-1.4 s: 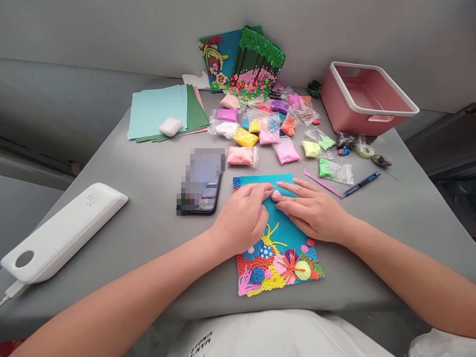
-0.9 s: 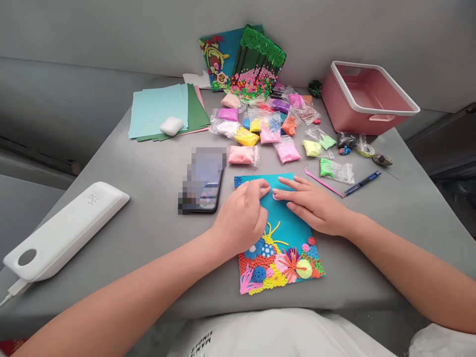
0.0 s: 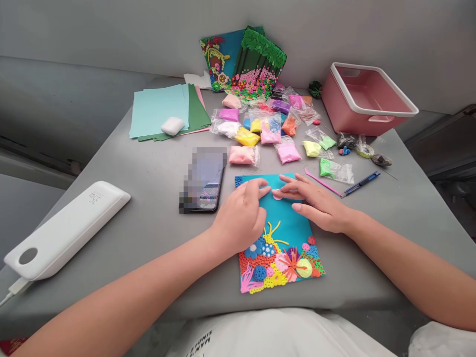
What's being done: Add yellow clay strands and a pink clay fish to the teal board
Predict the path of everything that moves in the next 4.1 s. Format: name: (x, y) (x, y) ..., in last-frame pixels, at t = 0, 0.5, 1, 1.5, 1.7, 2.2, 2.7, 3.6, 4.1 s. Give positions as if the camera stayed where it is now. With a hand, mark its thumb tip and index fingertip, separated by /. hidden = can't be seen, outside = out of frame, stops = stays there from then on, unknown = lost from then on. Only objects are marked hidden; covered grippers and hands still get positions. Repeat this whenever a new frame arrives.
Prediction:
left hand: (256, 205)/(268, 188) (255, 205)/(268, 189) (256, 207)/(269, 189) (260, 208)/(271, 188) (261, 208)/(273, 189) (264, 208)/(274, 187) (268, 210)/(278, 187) (254, 180)/(256, 169) (217, 138)/(223, 140)
right hand: (292, 206)/(277, 192) (295, 203)/(279, 198) (297, 198)/(286, 192) (297, 191)/(297, 193) (296, 193)/(296, 195) (296, 193)/(295, 193) (294, 195)/(291, 190) (308, 178)/(305, 168) (286, 119)/(299, 134)

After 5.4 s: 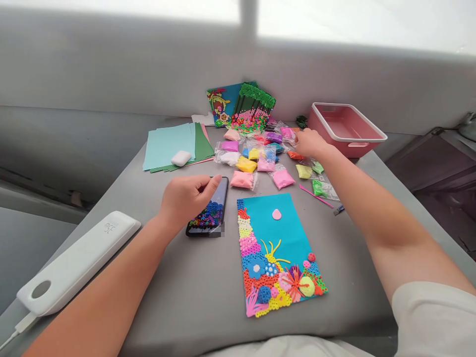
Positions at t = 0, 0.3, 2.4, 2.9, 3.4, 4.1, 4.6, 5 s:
bag of dark clay: hidden hidden hidden (287, 190) (255, 209) (262, 199) (265, 209) (265, 212)
left hand: (217, 179)/(196, 195) (220, 181)/(199, 197) (238, 196)/(216, 210) (270, 225)/(263, 202) (268, 214)/(261, 206) (257, 203)/(257, 216) (263, 218)/(257, 229) (256, 224)/(255, 233)
right hand: (290, 148)/(288, 146) (287, 147)/(277, 147) unknown

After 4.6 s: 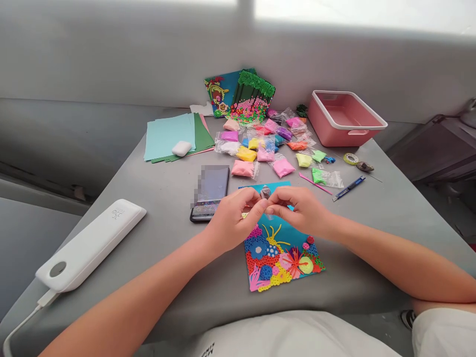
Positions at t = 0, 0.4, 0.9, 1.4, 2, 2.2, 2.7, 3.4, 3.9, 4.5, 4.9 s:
bag of dark clay: (266, 195) (266, 198) (266, 198) (265, 197) (271, 194) (267, 197) (266, 203) (260, 214) (261, 216) (262, 218) (260, 211)
left hand: (264, 202)/(258, 212) (257, 208)/(256, 217) (257, 206)/(252, 218) (259, 213)/(251, 223) (262, 216)/(256, 234) (262, 217)/(255, 236) (259, 222)/(250, 239) (260, 212)/(262, 203) (258, 216)/(263, 203) (263, 217)/(266, 205) (258, 214)/(258, 197)
right hand: (268, 208)/(271, 215) (265, 215)/(270, 220) (264, 215)/(266, 222) (269, 215)/(275, 223) (273, 219)/(280, 231) (275, 219)/(279, 232) (289, 209)/(300, 222) (269, 216)/(266, 216) (271, 214)/(270, 218) (270, 218)/(272, 220) (297, 168)/(287, 181)

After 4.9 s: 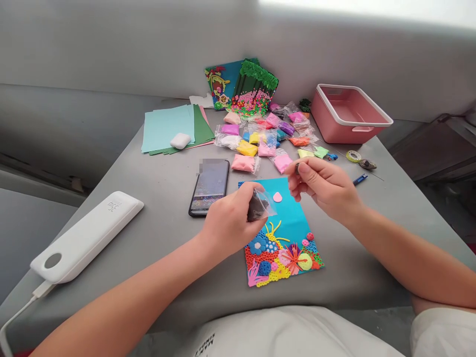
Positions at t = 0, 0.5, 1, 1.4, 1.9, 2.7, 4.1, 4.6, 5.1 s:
bag of dark clay: (260, 206) (259, 208) (250, 199) (254, 203) (263, 204) (264, 202) (270, 210) (297, 137) (308, 131)
left hand: (258, 210)/(258, 192) (282, 217)/(261, 199) (274, 206)/(253, 190) (282, 217)/(258, 194) (267, 191)/(266, 202) (275, 198)/(262, 198) (266, 203)/(270, 207) (258, 190)/(259, 183) (283, 206)/(278, 211)
right hand: (301, 162)/(289, 176) (278, 196)/(275, 204) (282, 209)/(253, 195) (285, 213)/(255, 208) (275, 201)/(272, 198) (274, 197)/(280, 186) (275, 204)/(274, 204) (305, 135)/(314, 129) (279, 194)/(271, 191)

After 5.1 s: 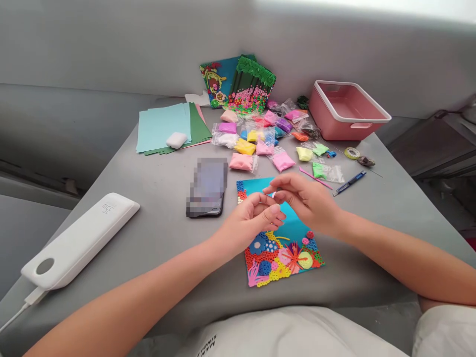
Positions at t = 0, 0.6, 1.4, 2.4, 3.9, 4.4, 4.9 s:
left hand: (283, 205)/(278, 210) (281, 223)/(276, 207) (281, 221)/(272, 208) (287, 223)/(278, 199) (285, 204)/(269, 194) (279, 198)/(265, 192) (282, 204)/(269, 194)
right hand: (278, 193)/(271, 190) (286, 190)/(284, 194) (286, 185)/(282, 187) (285, 188)/(284, 191) (278, 206)/(271, 204) (285, 199)/(275, 200) (281, 208)/(272, 208)

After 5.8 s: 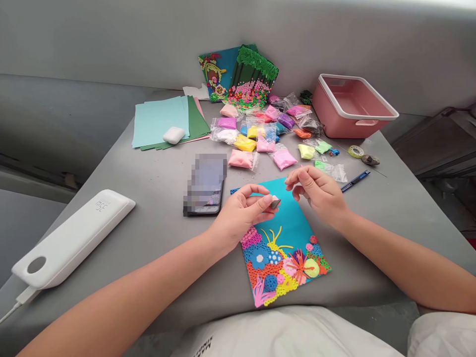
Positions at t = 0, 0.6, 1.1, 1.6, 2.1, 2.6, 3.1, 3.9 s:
left hand: (278, 195)/(265, 195) (281, 196)/(276, 204) (278, 192)/(276, 205) (283, 198)/(279, 201) (283, 201)/(277, 221) (285, 211)/(283, 224) (230, 178)/(202, 159) unknown
right hand: (299, 171)/(289, 184) (284, 190)/(281, 192) (284, 189)/(284, 192) (284, 187)/(289, 193) (282, 184)/(287, 191) (286, 180)/(287, 189) (286, 179)/(293, 190) (286, 181)/(284, 186)

